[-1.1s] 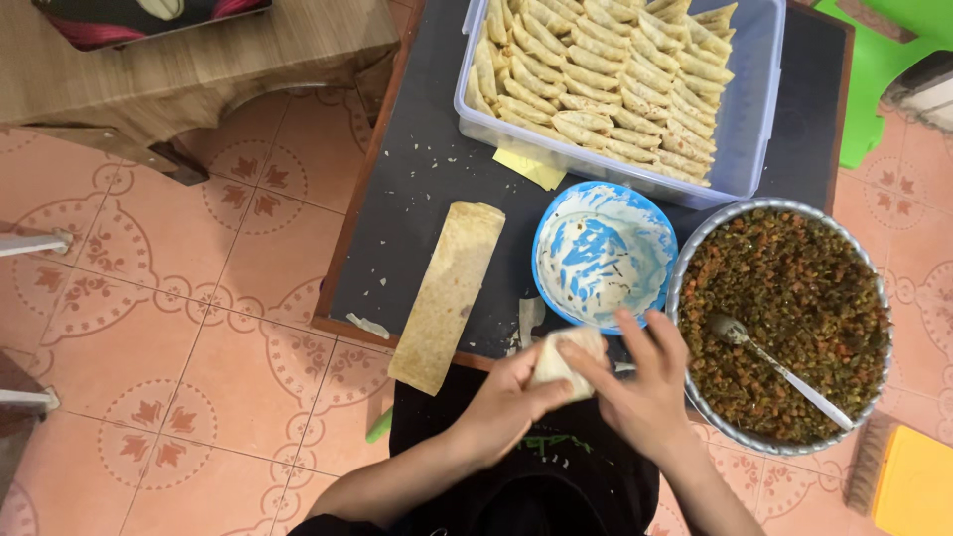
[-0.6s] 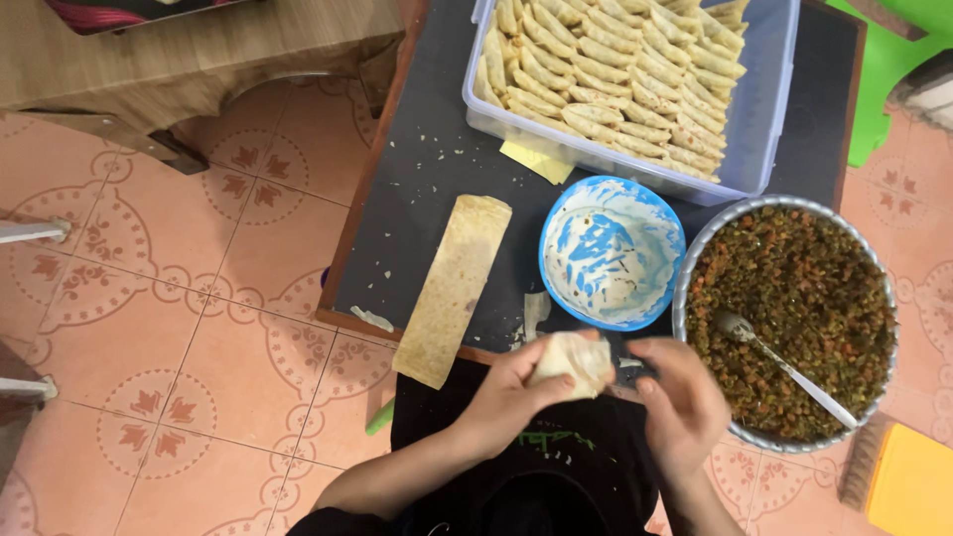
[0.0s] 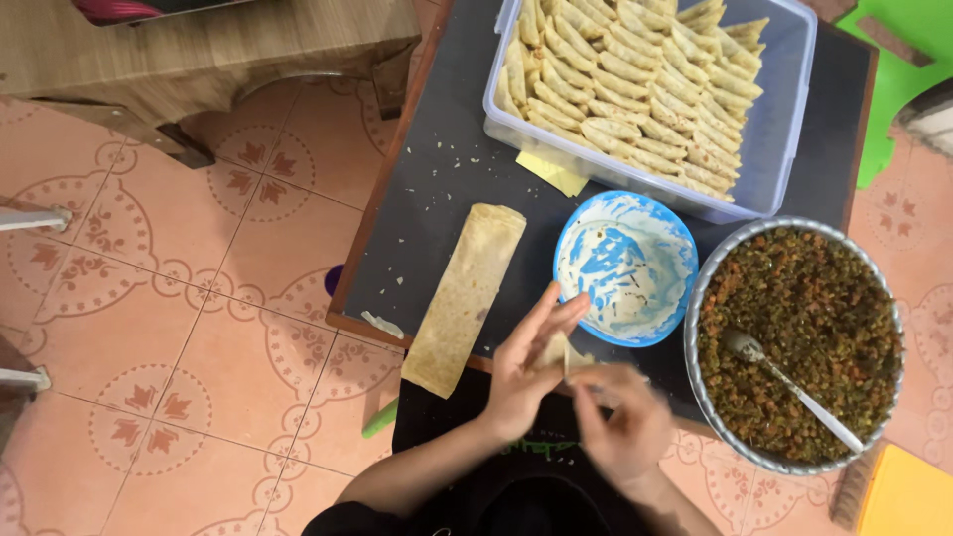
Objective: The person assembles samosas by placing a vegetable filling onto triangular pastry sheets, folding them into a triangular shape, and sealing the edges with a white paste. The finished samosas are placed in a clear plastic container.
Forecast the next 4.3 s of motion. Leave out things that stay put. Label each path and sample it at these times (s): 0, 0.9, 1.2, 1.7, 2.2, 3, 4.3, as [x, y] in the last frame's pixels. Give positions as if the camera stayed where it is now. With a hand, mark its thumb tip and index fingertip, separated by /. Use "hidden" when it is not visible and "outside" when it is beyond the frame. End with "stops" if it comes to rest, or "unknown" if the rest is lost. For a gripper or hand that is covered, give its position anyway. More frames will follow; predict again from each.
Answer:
folded triangular samosa: [558, 354] outside hidden hidden hidden hidden hidden
thin pastry sheet: [465, 299] [465, 299] [465, 299] [461, 271] [451, 278] [453, 281] [565, 350]
left hand: [566, 355]/[560, 284] [449, 382]/[449, 359] [424, 376]/[437, 354] [404, 369]/[406, 358] [400, 383]/[400, 367] [408, 392]/[405, 377] [551, 378]/[563, 342]
right hand: [579, 381]/[594, 373] outside outside [465, 369]/[447, 328] [433, 361]/[420, 328] [423, 363]/[407, 351] [622, 379]/[638, 329]

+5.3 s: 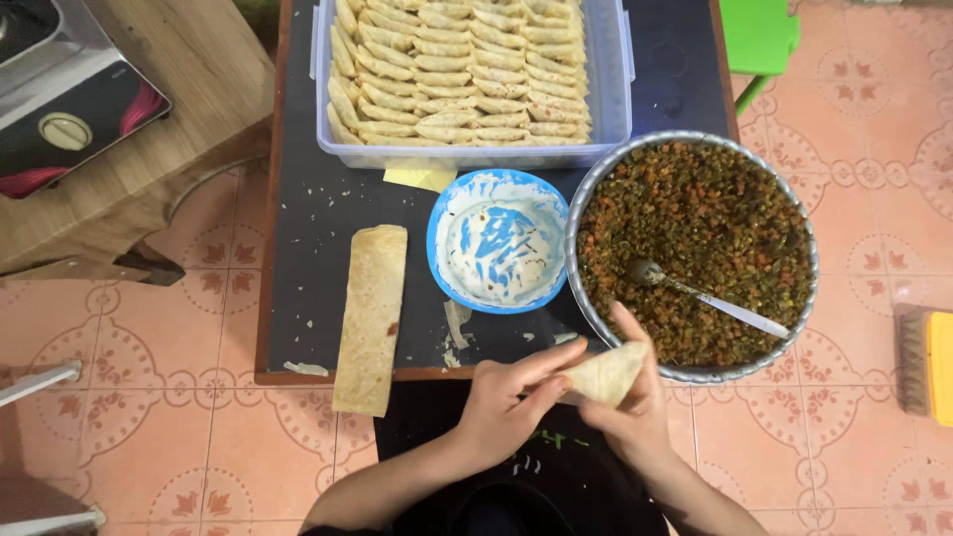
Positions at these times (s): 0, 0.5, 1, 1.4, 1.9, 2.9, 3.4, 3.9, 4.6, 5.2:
thin pastry sheet: [605, 374] [593, 378] [570, 340] [590, 346] [616, 386] [526, 308] [563, 302] [655, 270] [570, 248] [642, 279]
metal spoon: [704, 298] [704, 298] [704, 298] [704, 298] [704, 298] [672, 268] [676, 290] [720, 298] [668, 299] [705, 295]
left hand: [558, 380]/[574, 342] [562, 365]/[561, 303] [543, 336]/[572, 319] [559, 331]/[583, 307] [590, 410]/[614, 359] [505, 320]/[502, 279] [542, 301]/[541, 272] [631, 273]/[636, 243] [552, 260]/[542, 218] [617, 283]/[617, 247]
right hand: [600, 365]/[618, 305] [608, 378]/[633, 312] [625, 364]/[660, 307] [628, 352]/[674, 329] [710, 338]/[737, 289] [685, 264]/[698, 245] [695, 285]/[707, 266] [752, 312]/[767, 312] [701, 299]/[709, 271] [748, 332]/[779, 324]

